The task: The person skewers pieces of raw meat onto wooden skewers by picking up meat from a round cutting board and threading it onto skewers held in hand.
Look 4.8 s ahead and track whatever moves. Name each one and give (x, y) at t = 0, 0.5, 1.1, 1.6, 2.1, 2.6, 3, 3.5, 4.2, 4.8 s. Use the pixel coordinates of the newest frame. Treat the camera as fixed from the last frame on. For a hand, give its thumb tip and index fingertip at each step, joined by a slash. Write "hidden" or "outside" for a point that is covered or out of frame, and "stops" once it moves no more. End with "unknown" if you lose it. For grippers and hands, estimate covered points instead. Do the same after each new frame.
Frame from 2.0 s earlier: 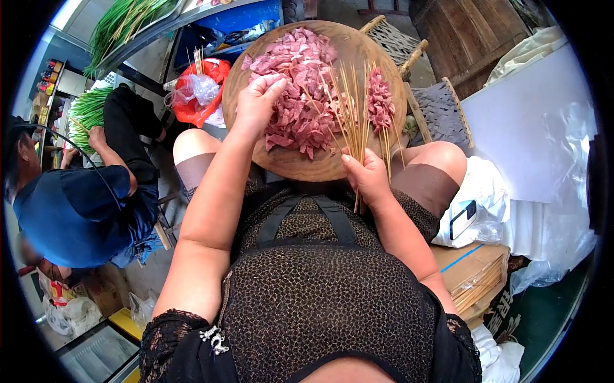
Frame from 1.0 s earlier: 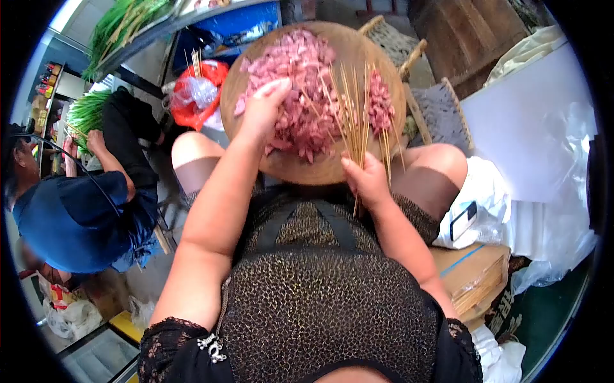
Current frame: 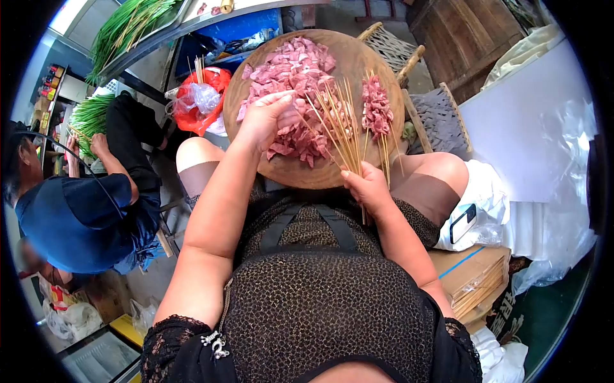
bundle of wooden skewers: (350, 149) (353, 149) (357, 148) (358, 146) (363, 145) (372, 144) (366, 144) (362, 145) (367, 144) (360, 147)
wooden skewer with meat: (321, 143) (327, 143) (330, 143) (333, 142) (344, 136) (350, 135) (343, 135) (335, 137) (346, 135) (339, 138)
pink raw meat piece: (289, 100) (296, 104) (303, 105) (308, 103) hidden hidden hidden hidden hidden hidden
left hand: (288, 95)/(295, 92) (296, 99)/(302, 95) (303, 99)/(305, 91) (307, 100)/(310, 95) (321, 118)/(325, 113) (313, 119)/(310, 115) (298, 102)/(301, 97) (312, 111)/(311, 117) (298, 98)/(304, 116) (286, 123)/(293, 95)
right hand: (346, 172)/(343, 168) (344, 170)/(342, 167) (348, 169)/(345, 164) (348, 167)/(347, 163) (350, 164)/(349, 161) (360, 159)/(359, 156) (353, 161)/(352, 157) (350, 162)/(349, 156) (354, 161)/(353, 157) (349, 169)/(347, 165)

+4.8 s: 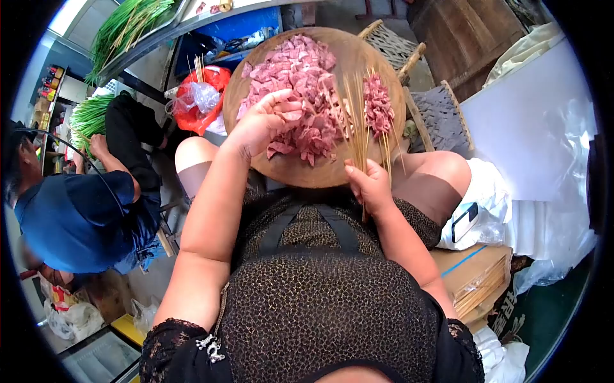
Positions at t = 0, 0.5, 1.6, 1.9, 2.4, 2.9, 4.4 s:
wooden skewer with meat: (340, 136) (326, 139) (329, 141) (330, 140) (330, 137) (331, 138) (340, 131)
raw meat slice: (291, 107) (276, 94) (294, 108) (304, 113) (302, 109) (312, 114) (338, 125)
left hand: (286, 121)/(293, 93) (283, 99)/(287, 88) (290, 102)/(297, 100) (302, 107)/(308, 107) (289, 90)/(307, 87) (304, 100)/(318, 99) (269, 98)/(285, 85)
right hand: (350, 167)/(348, 164) (345, 172)/(342, 168) (347, 170)/(345, 166) (347, 168)/(345, 164) (345, 164)/(344, 162) (346, 165)/(344, 162) (353, 156)/(347, 151)

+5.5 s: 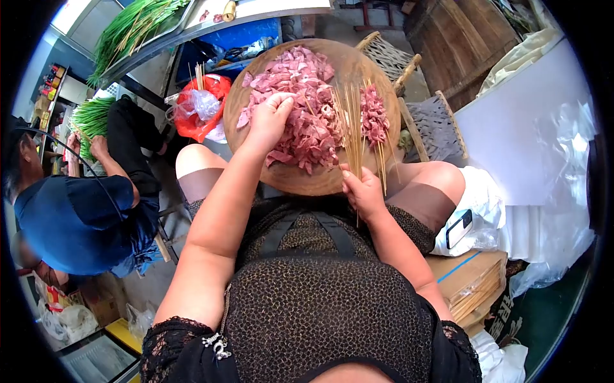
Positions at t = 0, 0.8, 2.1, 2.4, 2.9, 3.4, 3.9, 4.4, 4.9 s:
bundle of wooden skewers: (354, 154) (342, 154) (347, 154) (350, 154) (356, 154) (380, 146) (372, 151) (367, 152) (346, 155)
wooden skewer with meat: (329, 146) (316, 151) (322, 150) (326, 149) (333, 147) (364, 130) (352, 136) (344, 140) (320, 151)
raw meat slice: (326, 140) (311, 145) (318, 145) (322, 143) hidden hidden hidden hidden hidden
raw meat chunk: (287, 100) (277, 104) (286, 105) (293, 105) (308, 113) hidden hidden hidden hidden
raw meat strip: hidden hidden hidden hidden hidden hidden hidden (301, 117) (269, 107)
left hand: (290, 99)/(293, 96) (275, 94)/(276, 91) (283, 97)/(291, 95) (288, 96)/(299, 95) (308, 107)/(317, 107) (329, 139)/(316, 134) (322, 135)/(321, 130) (298, 125)/(298, 105) (270, 105)/(273, 94)
right hand: (346, 173)/(341, 169) (339, 178)/(335, 174) (342, 176)/(337, 171) (343, 176)/(339, 170) (346, 174)/(342, 168) (367, 161)/(363, 155) (361, 166)/(357, 159) (357, 169)/(353, 162) (343, 177)/(337, 171)

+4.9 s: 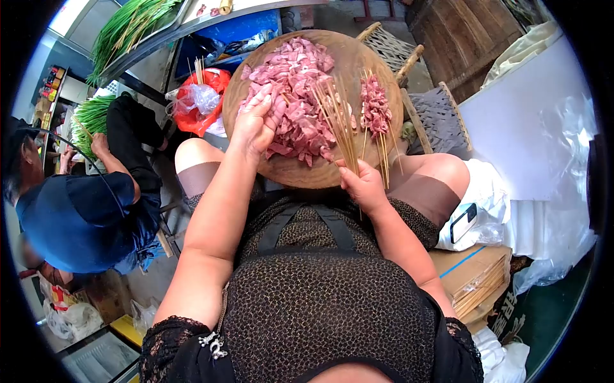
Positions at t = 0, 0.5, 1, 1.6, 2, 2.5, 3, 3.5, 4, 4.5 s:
bundle of wooden skewers: (346, 146) (342, 147) (342, 147) (350, 146) (355, 145) (353, 144) (353, 144) (383, 125) (386, 127) (379, 122)
wooden skewer with meat: (319, 143) (315, 145) (315, 146) (321, 143) (325, 140) (324, 139) (329, 138) (356, 107) stops
raw meat strip: (268, 99) (272, 99) (271, 92) (283, 99) (293, 105) (303, 107) (326, 124) hidden hidden hidden
left hand: (268, 96)/(271, 86) (275, 98)/(281, 90) (266, 86)/(270, 82) (273, 87)/(285, 83) (284, 94)/(301, 91) (300, 102)/(308, 98) (321, 113)/(327, 117) (322, 91)/(321, 83) (345, 119)/(343, 112) (334, 130)/(333, 125)
right hand: (343, 169)/(338, 163) (338, 172)/(334, 166) (339, 171)/(335, 167) (344, 168)/(339, 161) (346, 167)/(342, 161) (344, 164)/(339, 160) (343, 162)/(339, 158) (371, 141)/(368, 135) (375, 136)/(372, 132) (368, 132)/(365, 125)

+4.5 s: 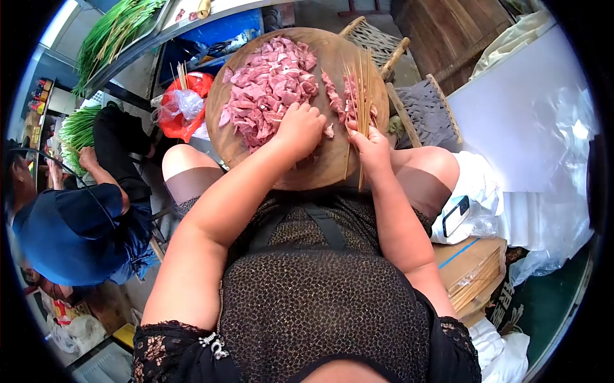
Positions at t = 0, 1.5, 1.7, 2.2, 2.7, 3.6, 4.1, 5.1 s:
bundle of wooden skewers: (364, 120) (336, 146) (335, 146) (326, 149) (324, 150) (335, 148) (333, 148) (351, 142)
wooden skewer with meat: hidden (302, 132) (299, 125) (292, 138) (292, 141) (303, 138) (302, 138) (324, 127)
small piece of fat: hidden (301, 132) (301, 131) (297, 145) (297, 146) hidden hidden hidden
pale marbled meat slice: hidden (252, 91) (247, 91) (249, 94) (252, 99) (275, 101) (272, 96) (324, 135)
left hand: (317, 130)/(316, 126) (257, 98)/(252, 79) (256, 93)/(253, 79) (246, 91)/(257, 87) (248, 94)/(262, 92) (276, 101)/(286, 100) (273, 93)/(278, 86) (292, 119)/(298, 111)
right hand: (352, 131)/(350, 124) (326, 165)/(324, 160) (326, 163)/(322, 157) (320, 171)/(318, 167) (320, 172)/(318, 169) (326, 169)/(323, 164) (325, 170)/(322, 165) (339, 157)/(338, 153)

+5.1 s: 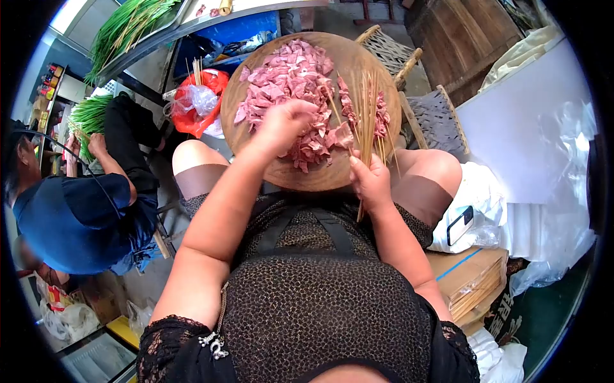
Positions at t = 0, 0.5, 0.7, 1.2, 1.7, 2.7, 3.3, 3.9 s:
bundle of wooden skewers: (366, 146) (359, 147) (346, 148) (343, 152) (344, 150) (368, 145) (346, 149) (345, 151)
wooden skewer with meat: (341, 129) (332, 130) (317, 136) (315, 141) (315, 140) (342, 130) (318, 136) (319, 140)
pale marbled meat slice: (340, 137) (336, 139) (325, 145) (321, 151) (323, 151) (344, 138) (325, 148) (324, 150)
left hand: (309, 120)/(316, 112) (280, 110)/(283, 105) (270, 93)/(278, 93) (278, 92)/(283, 91) (286, 101)/(292, 99) (308, 109)/(308, 105) (284, 98)/(287, 84) (282, 93)/(293, 92)
right hand: (353, 160)/(352, 155) (348, 164)/(346, 159) (338, 167)/(336, 163) (336, 172)/(334, 168) (339, 172)/(336, 167) (355, 160)/(355, 157) (339, 168)/(337, 162) (339, 170)/(337, 165)

